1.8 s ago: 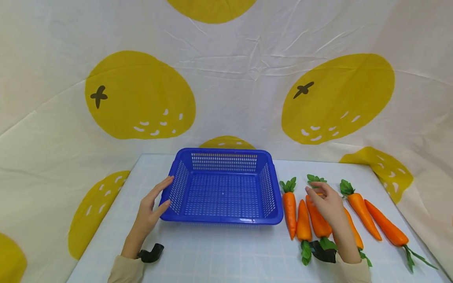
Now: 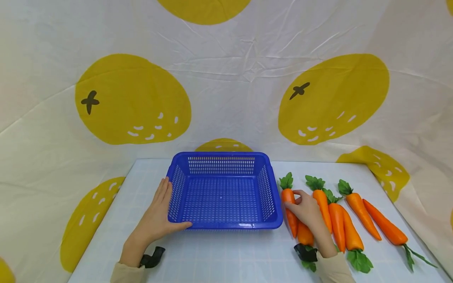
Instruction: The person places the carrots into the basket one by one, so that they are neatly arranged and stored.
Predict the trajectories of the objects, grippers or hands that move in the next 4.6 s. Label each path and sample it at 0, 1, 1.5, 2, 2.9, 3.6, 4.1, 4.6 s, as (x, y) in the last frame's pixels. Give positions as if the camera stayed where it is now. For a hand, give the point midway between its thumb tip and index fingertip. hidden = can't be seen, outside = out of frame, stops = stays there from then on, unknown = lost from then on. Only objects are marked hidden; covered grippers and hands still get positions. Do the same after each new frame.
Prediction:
orange toy carrot with green leaves: (289, 206) (293, 186) (282, 169) (262, 159) (217, 160) (197, 174) (195, 182) (193, 189)
right hand: (290, 199) (296, 176) (283, 159) (263, 150) (215, 152) (196, 166) (192, 179) (189, 185)

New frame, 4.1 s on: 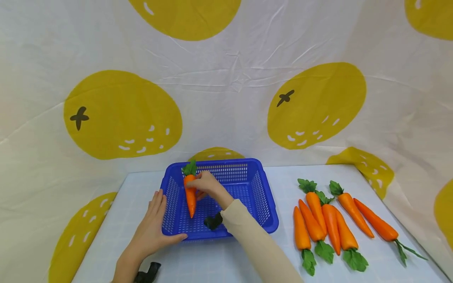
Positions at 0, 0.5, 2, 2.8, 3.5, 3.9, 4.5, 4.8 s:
orange toy carrot with green leaves: (190, 191) (188, 198) (184, 206) stops
right hand: (186, 188) (184, 195) (189, 175) (248, 158) (297, 196) (301, 217) (298, 219) (297, 220)

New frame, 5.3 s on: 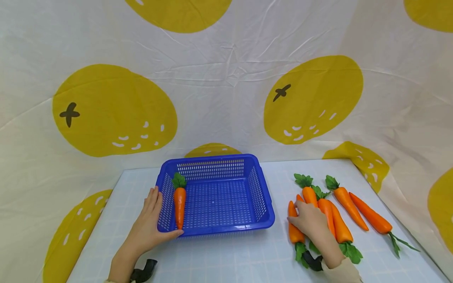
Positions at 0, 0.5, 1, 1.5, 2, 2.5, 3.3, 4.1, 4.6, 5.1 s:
orange toy carrot with green leaves: (294, 227) (294, 228) (296, 225) (295, 217) (290, 202) (276, 188) (225, 179) (197, 187) (194, 197) (197, 200)
right hand: (293, 217) (292, 216) (293, 211) (292, 202) (288, 185) (273, 170) (221, 164) (193, 175) (189, 187) (193, 191)

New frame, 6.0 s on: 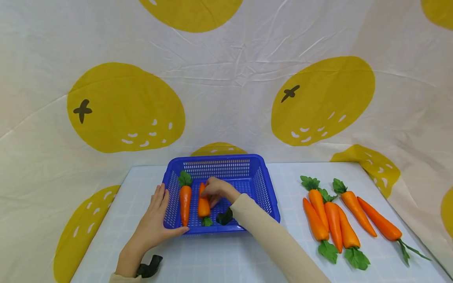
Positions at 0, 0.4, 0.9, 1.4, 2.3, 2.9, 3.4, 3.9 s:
orange toy carrot with green leaves: (204, 205) (199, 204) (195, 205) stops
right hand: (200, 196) (196, 197) (192, 198) (193, 196) (202, 182) (223, 182) (258, 186) (298, 181)

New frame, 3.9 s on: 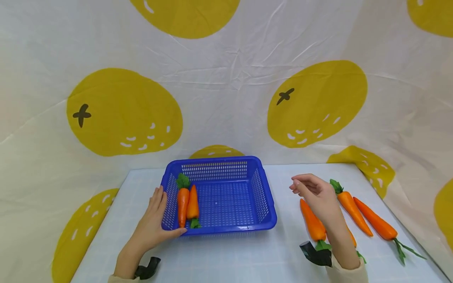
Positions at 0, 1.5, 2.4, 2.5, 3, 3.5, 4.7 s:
orange toy carrot with green leaves: hidden (311, 200) (310, 202) (309, 202) (307, 203) (309, 201) (302, 183)
right hand: (293, 181) (309, 205) (316, 203) (315, 204) (312, 207) (315, 204) (309, 182)

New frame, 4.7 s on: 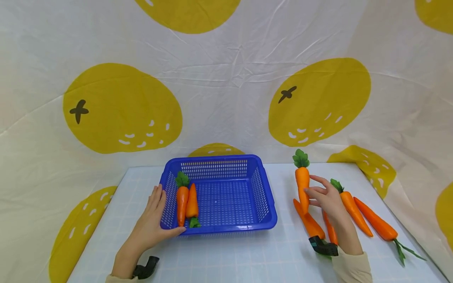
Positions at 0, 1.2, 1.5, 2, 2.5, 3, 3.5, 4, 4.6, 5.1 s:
orange toy carrot with green leaves: (303, 183) (270, 165) (255, 158) (227, 156) (206, 164) (197, 173) (197, 183) (201, 190) (204, 198) (205, 200)
right hand: (310, 181) (274, 160) (259, 154) (230, 152) (208, 160) (198, 169) (197, 180) (199, 187) (202, 197) (203, 200)

